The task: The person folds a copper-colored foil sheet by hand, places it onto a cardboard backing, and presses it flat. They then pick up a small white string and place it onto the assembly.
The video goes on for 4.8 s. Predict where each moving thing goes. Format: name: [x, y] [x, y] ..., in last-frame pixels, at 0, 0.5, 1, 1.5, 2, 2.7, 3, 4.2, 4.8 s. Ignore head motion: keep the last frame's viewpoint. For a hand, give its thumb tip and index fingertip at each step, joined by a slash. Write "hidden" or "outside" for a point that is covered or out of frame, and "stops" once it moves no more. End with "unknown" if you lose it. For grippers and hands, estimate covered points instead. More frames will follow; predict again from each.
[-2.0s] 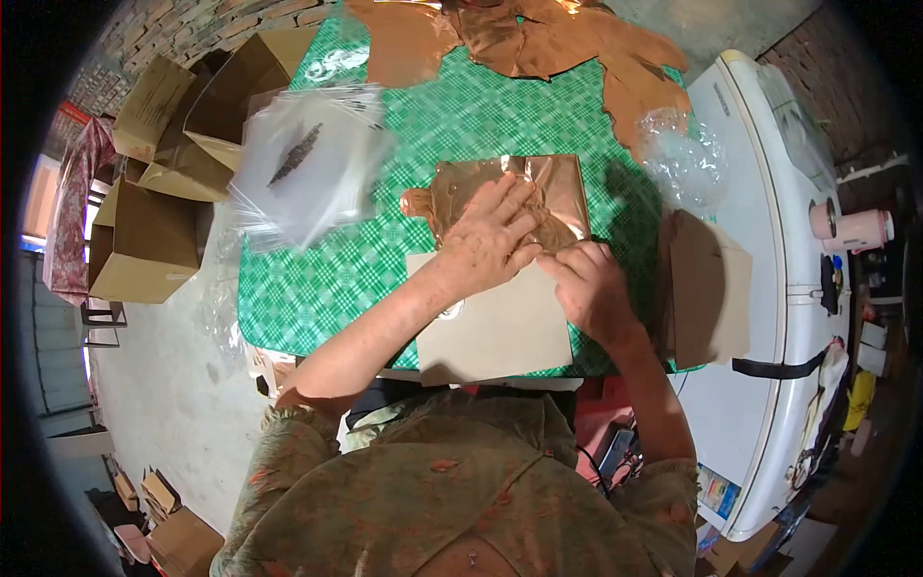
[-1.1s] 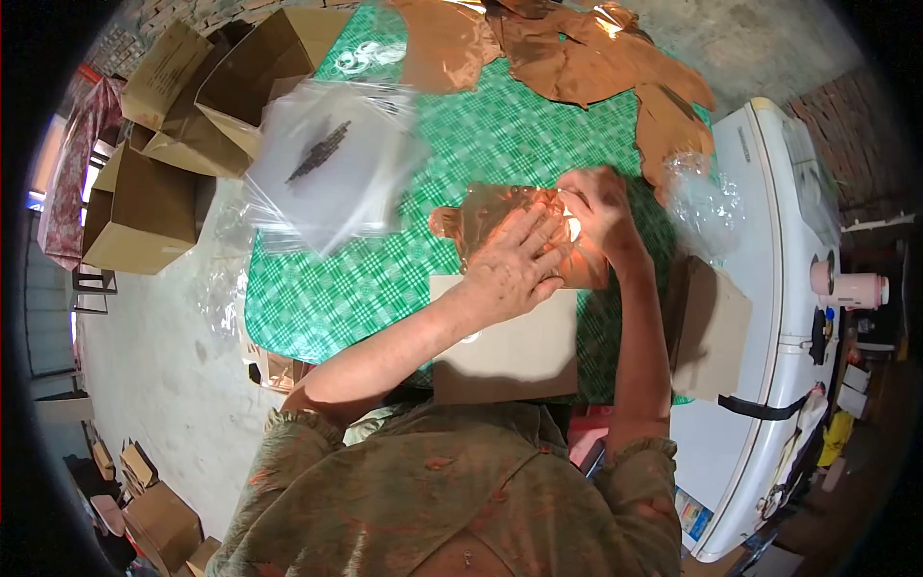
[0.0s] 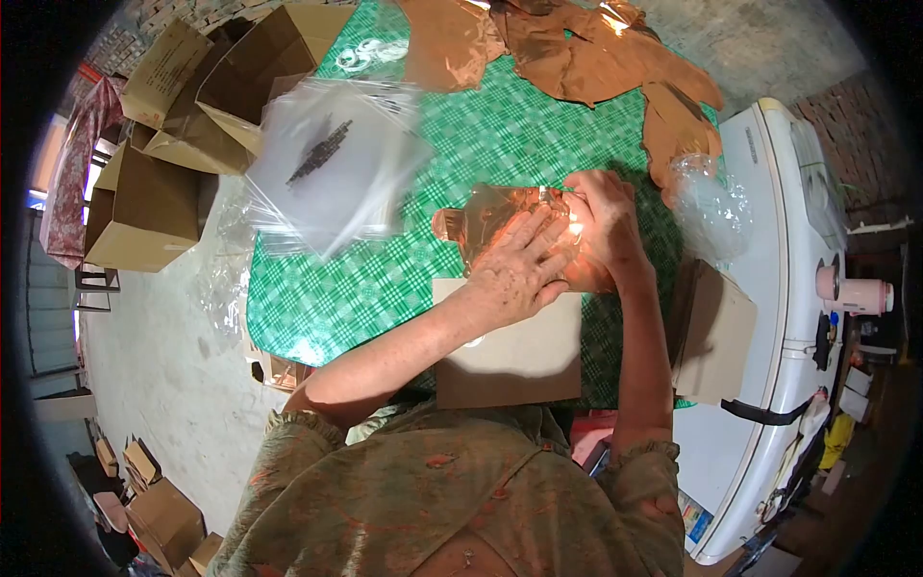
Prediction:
copper foil sheet: [535, 238] [533, 238] [532, 238] [530, 237] [532, 238] [532, 236] [532, 237] [525, 229] [513, 247]
left hand: [559, 289]/[566, 256] [558, 290]/[562, 259] [558, 290]/[566, 256] [560, 289]/[565, 257] [561, 290]/[562, 258] [557, 286]/[573, 244] [562, 258]/[571, 211] [572, 204]/[535, 191] [530, 192]/[523, 197]
right hand: [567, 195]/[570, 191] [552, 203]/[558, 194] [556, 202]/[556, 191] [561, 190]/[562, 185] [581, 198]/[580, 174] [575, 228]/[576, 189] [572, 228]/[576, 189] [573, 226]/[575, 195] [558, 242]/[563, 197]

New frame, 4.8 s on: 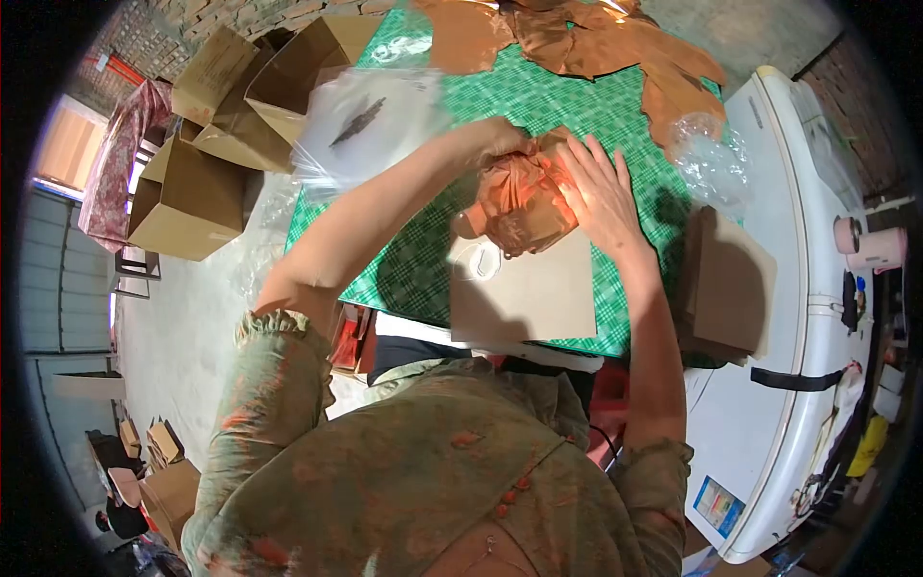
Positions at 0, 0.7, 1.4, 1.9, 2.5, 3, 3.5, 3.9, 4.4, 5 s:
copper foil sheet: [525, 196] [548, 181] [547, 185] [544, 190] [546, 192] [547, 169] [547, 168] stops
left hand: [538, 149]/[533, 155] [516, 151]/[522, 160] [511, 159]/[512, 173] [534, 165]/[548, 127] [545, 197]/[560, 156] [534, 198]/[557, 160] [542, 190]/[562, 154] [538, 190]/[561, 160] [532, 186]/[556, 164] [529, 188]/[560, 163]
right hand: [563, 186]/[565, 146] [563, 254]/[562, 195] [571, 234]/[559, 208] [568, 233]/[557, 209] [589, 227]/[578, 204] [586, 198]/[590, 201] [583, 185]/[589, 191] [587, 185]/[590, 186] [584, 177]/[587, 174] [583, 174]/[590, 172]

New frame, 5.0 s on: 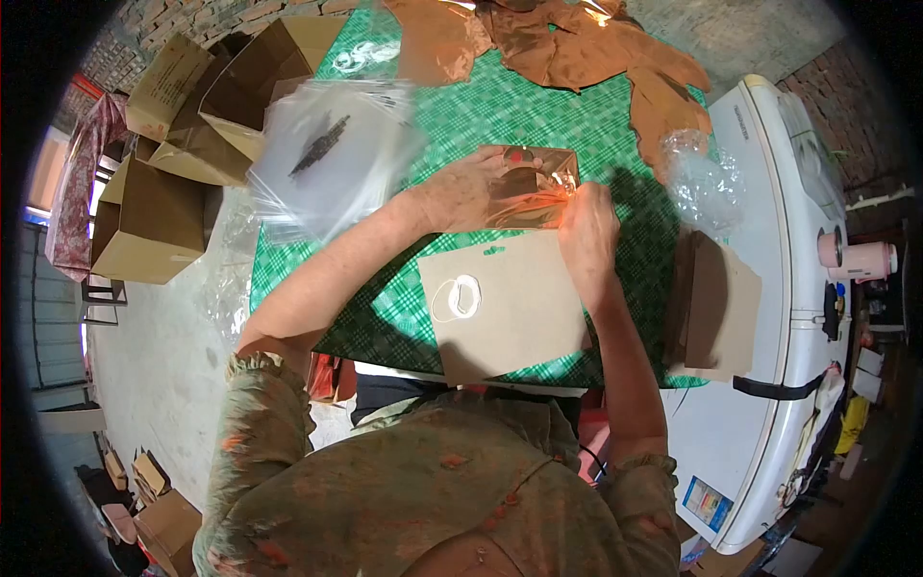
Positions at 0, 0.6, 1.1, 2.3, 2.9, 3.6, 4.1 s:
left hand: [515, 220]/[550, 194] [518, 230]/[541, 194] [501, 203]/[507, 191] [542, 261]/[539, 191] [543, 264]/[549, 201] [536, 248]/[548, 200] [523, 166]/[522, 125]
right hand: [570, 201]/[578, 198] [558, 192]/[567, 190] [558, 195]/[566, 187] [561, 200]/[568, 189] [576, 196]/[582, 184] [537, 248]/[566, 198] [538, 245]/[568, 197]

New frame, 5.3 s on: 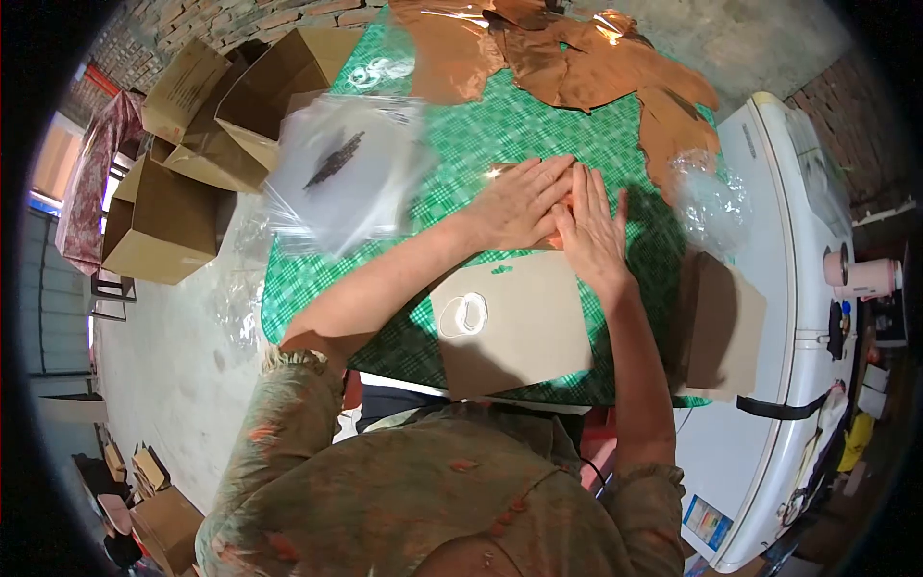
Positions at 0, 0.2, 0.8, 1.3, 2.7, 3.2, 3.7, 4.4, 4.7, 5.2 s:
copper foil sheet: [537, 206] [540, 206] [537, 207] [535, 205] [447, 227] [423, 237] [516, 237] [545, 321] stops
cardboard backing card: [512, 325] [512, 325] [512, 325] [512, 325] [527, 304] [521, 298] [538, 302] stops
coiled white string: [470, 313] [470, 313] [470, 313] [470, 313] [470, 313] [500, 292] [548, 347] hidden hidden hidden
left hand: [562, 226]/[576, 173] [554, 210]/[560, 161] [521, 191]/[518, 152] [541, 194]/[520, 178] [417, 222]/[411, 233] [398, 240]/[393, 245] [474, 259]/[468, 245] [513, 345]/[523, 334] [517, 346]/[532, 326] [550, 336]/[562, 290]
right hand: [554, 204]/[577, 164] [553, 207]/[575, 168] [555, 204]/[573, 169] [555, 204]/[573, 167] [541, 353]/[566, 310] [501, 312]/[503, 279] [568, 345]/[564, 336] [560, 370]/[557, 352] [556, 364]/[558, 341] [553, 362]/[557, 338]

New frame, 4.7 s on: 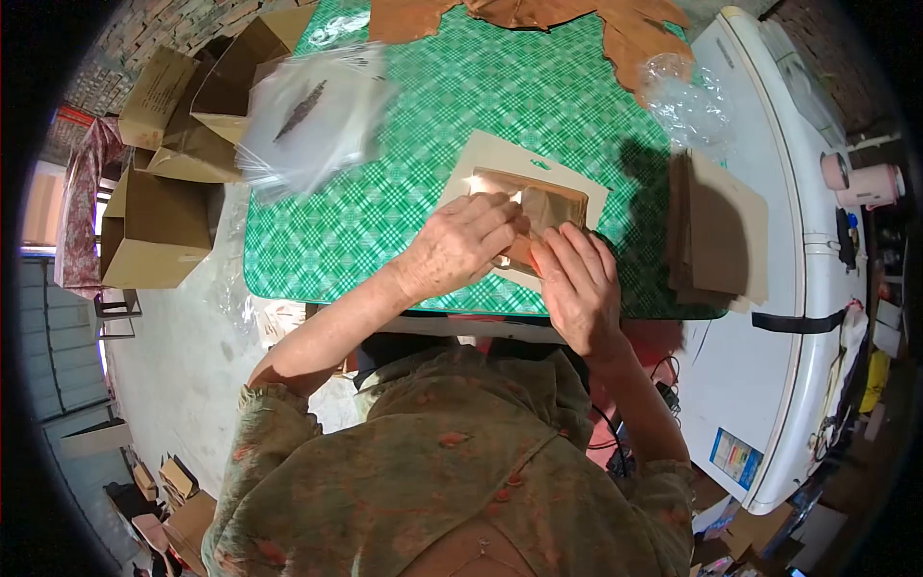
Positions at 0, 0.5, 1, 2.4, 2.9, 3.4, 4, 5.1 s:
left hand: [499, 256]/[510, 229] [529, 233]/[535, 186] [531, 220]/[549, 185] [524, 251]/[540, 191] [521, 251]/[535, 191] [525, 246]/[535, 185] [540, 247]/[554, 187] [542, 239]/[551, 181]
right hand: [544, 272]/[540, 241] [541, 270]/[539, 240] [523, 286]/[531, 234] [561, 303]/[578, 219] [545, 291]/[565, 212] [526, 288]/[546, 217] [547, 280]/[573, 207] [565, 267]/[571, 218]

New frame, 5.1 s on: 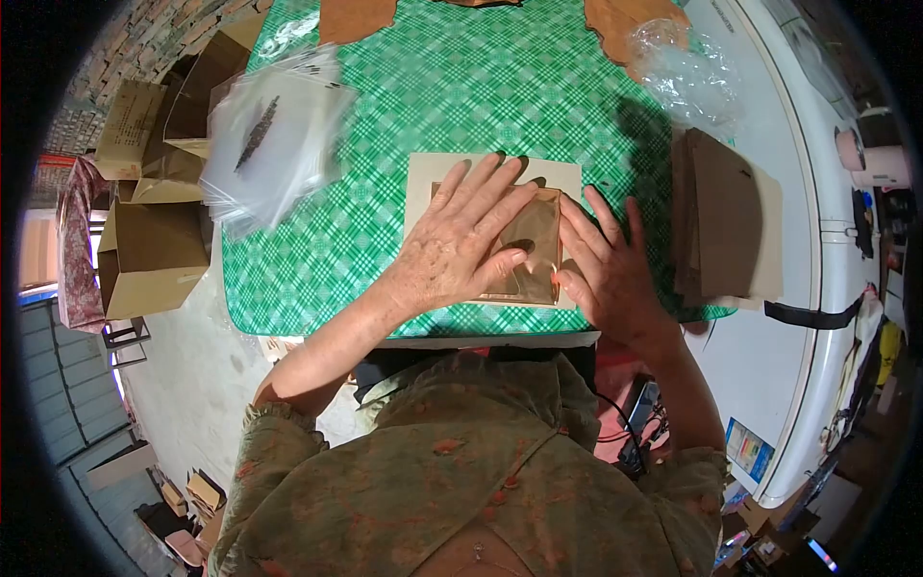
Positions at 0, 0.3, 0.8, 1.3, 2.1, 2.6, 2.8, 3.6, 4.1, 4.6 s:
right hand: [556, 277]/[561, 222] [557, 277]/[560, 220] [560, 273]/[556, 222] [558, 270]/[554, 216] [551, 292]/[552, 253] [561, 315]/[558, 269] [564, 320]/[558, 273] [577, 272]/[570, 225] [567, 279]/[554, 237] [570, 279]/[558, 237]

